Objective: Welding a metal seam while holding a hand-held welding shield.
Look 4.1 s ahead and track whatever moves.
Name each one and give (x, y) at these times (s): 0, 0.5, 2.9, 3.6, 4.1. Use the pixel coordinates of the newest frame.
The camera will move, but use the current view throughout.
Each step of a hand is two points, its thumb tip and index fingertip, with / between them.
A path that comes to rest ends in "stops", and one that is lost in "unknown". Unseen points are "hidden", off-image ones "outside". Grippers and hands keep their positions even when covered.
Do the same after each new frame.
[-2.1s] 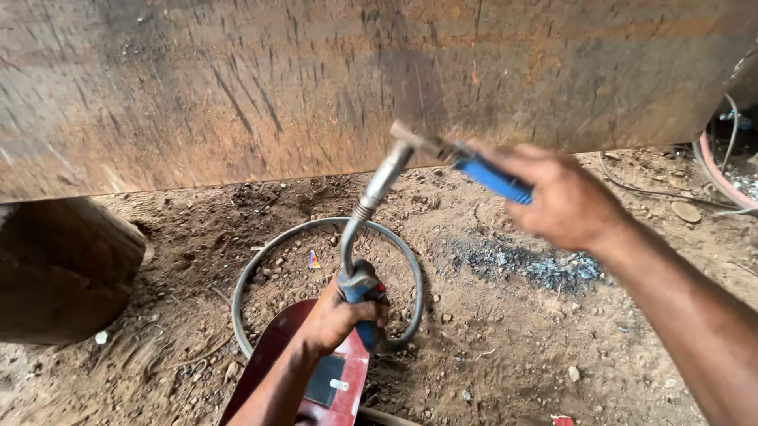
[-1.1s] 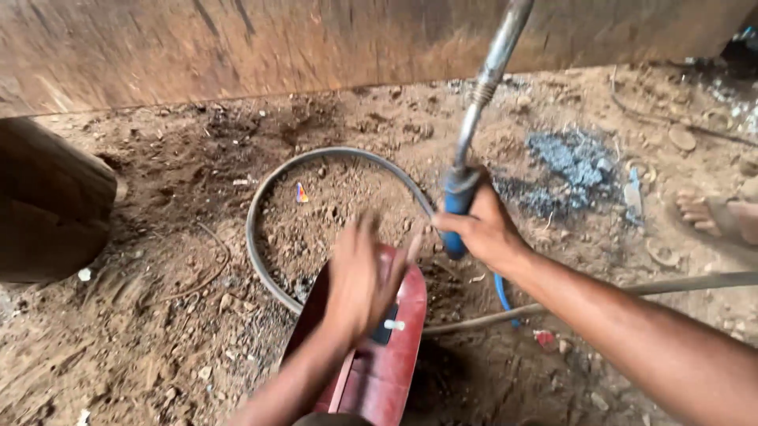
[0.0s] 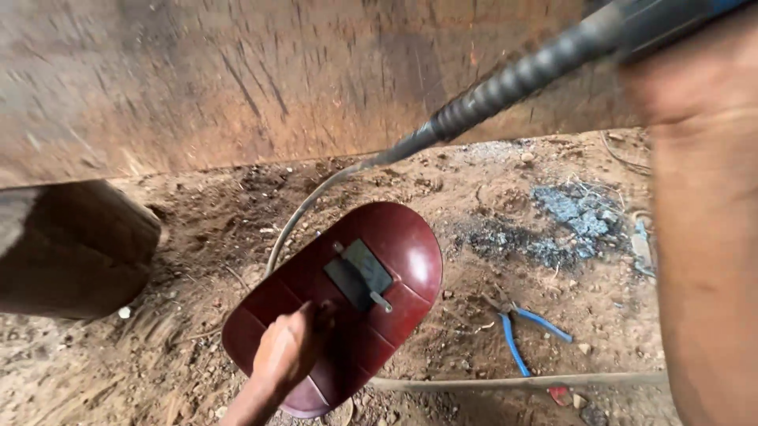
blue-handled welding torch: (665, 15) outside outside (706, 112) outside
dark red hand-held welding shield: (334, 305) (263, 257) (245, 205) (373, 0) outside
left hand: (330, 318)/(322, 313) (269, 282)/(252, 286) (206, 215)/(211, 207) (360, 30)/(332, 64) (323, 29)/(340, 76)

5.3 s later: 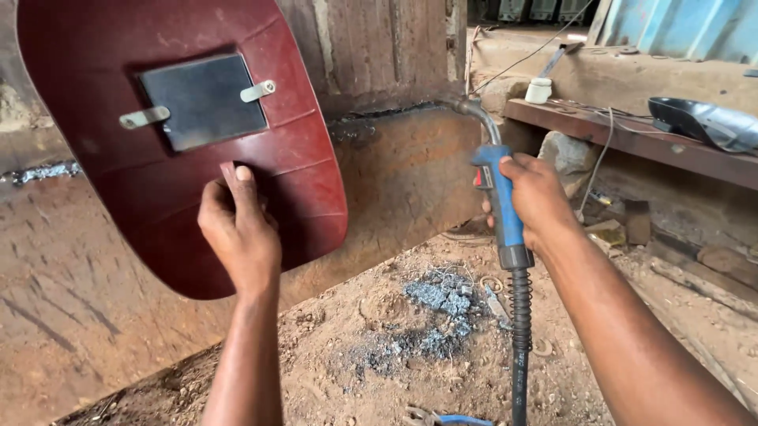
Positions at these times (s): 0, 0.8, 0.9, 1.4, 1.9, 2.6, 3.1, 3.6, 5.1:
blue-handled welding torch: (499, 178) (471, 183) (469, 185) (471, 233) (472, 240) (474, 242) (472, 231) (482, 177) (440, 204)
dark red hand-held welding shield: (195, 140) (276, 147) (298, 151) (394, 171) (400, 168) (403, 168) (396, 162) (191, 126) (329, 170)
left hand: (235, 164)/(250, 189) (294, 173)/(298, 202) (309, 175)/(311, 197) (388, 196)/(377, 213) (396, 194)/(383, 213) (398, 195)/(382, 214) (394, 193)/(379, 207) (223, 148)/(236, 178) (322, 205)/(308, 207)
right hand: (501, 158)/(484, 160) (473, 168)/(460, 170) (471, 170)/(460, 168) (459, 174)/(452, 172) (462, 175)/(449, 176) (466, 172)/(452, 174) (464, 175)/(454, 179) (487, 161)/(469, 165) (426, 174)/(416, 183)

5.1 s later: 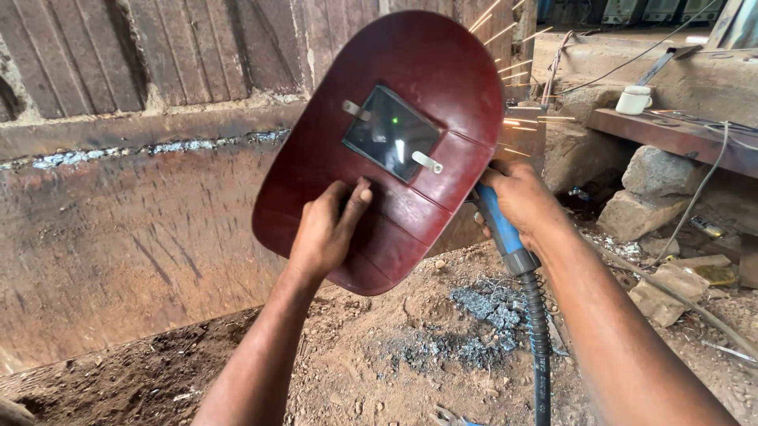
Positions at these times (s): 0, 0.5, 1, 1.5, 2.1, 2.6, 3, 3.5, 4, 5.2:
dark red hand-held welding shield: (379, 157) (388, 159) (391, 156) stops
left hand: (368, 189)/(356, 191) (376, 192)/(365, 194) (380, 189)/(365, 201) (380, 191)/(364, 201) (381, 190)/(365, 201) stops
right hand: (477, 168)/(467, 178) (479, 165)/(474, 181) (483, 171)/(474, 186) (481, 169)/(473, 182) (482, 162)/(479, 187) stops

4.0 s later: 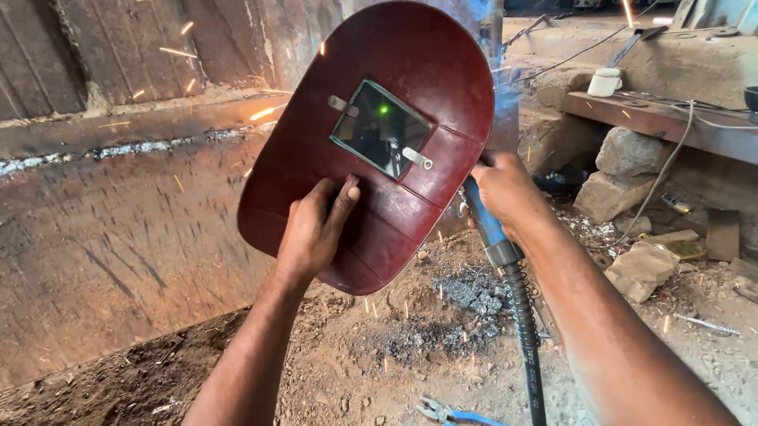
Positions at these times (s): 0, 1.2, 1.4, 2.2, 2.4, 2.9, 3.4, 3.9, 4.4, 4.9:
blue-handled welding torch: (474, 196) (475, 198) (477, 197) (480, 195) (479, 195) (482, 194) (483, 194) (483, 194) (491, 175) (486, 175)
dark red hand-held welding shield: (366, 150) (369, 152) (370, 154) (370, 154) (370, 153) (371, 151) (375, 153) (376, 152) (259, 128) (238, 125)
left hand: (356, 187)/(342, 200) (360, 188)/(343, 202) (360, 189)/(345, 201) (361, 188)/(346, 199) (361, 188)/(346, 199) (361, 187)/(344, 202) (364, 188)/(349, 200) (366, 187)/(355, 194) (278, 150)/(294, 171) (258, 145)/(272, 172)
right hand: (462, 164)/(455, 173) (463, 158)/(458, 176) (468, 162)/(460, 175) (473, 164)/(461, 171) (471, 158)/(466, 169) (476, 161)/(464, 168) (479, 164)/(469, 173) (479, 163)/(470, 167) (492, 155)/(476, 163) (487, 157)/(472, 165)

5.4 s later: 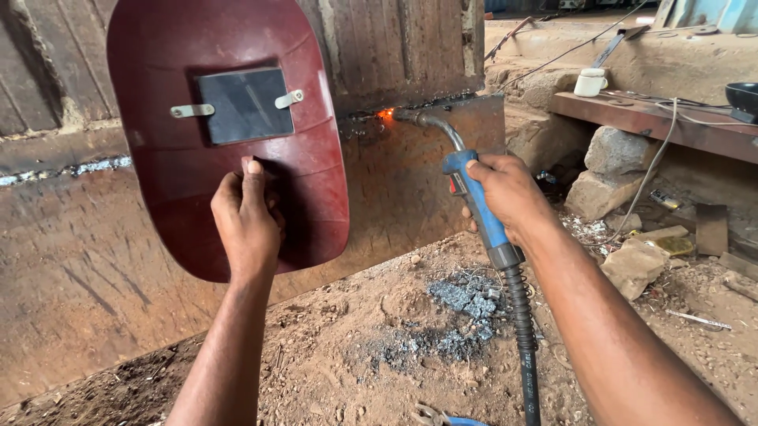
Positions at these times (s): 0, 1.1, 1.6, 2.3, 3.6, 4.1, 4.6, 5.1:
blue-handled welding torch: (469, 182) (478, 202) stops
dark red hand-held welding shield: (232, 140) (376, 162) (377, 163) (378, 161) (379, 158) stops
left hand: (250, 159)/(265, 189) (369, 194)/(357, 201) (370, 197)/(360, 205) stops
right hand: (469, 162)/(456, 169) (462, 157)/(461, 177) (461, 153)/(462, 179) (463, 155)/(463, 183) (463, 152)/(462, 180) (468, 155)/(464, 177) stops

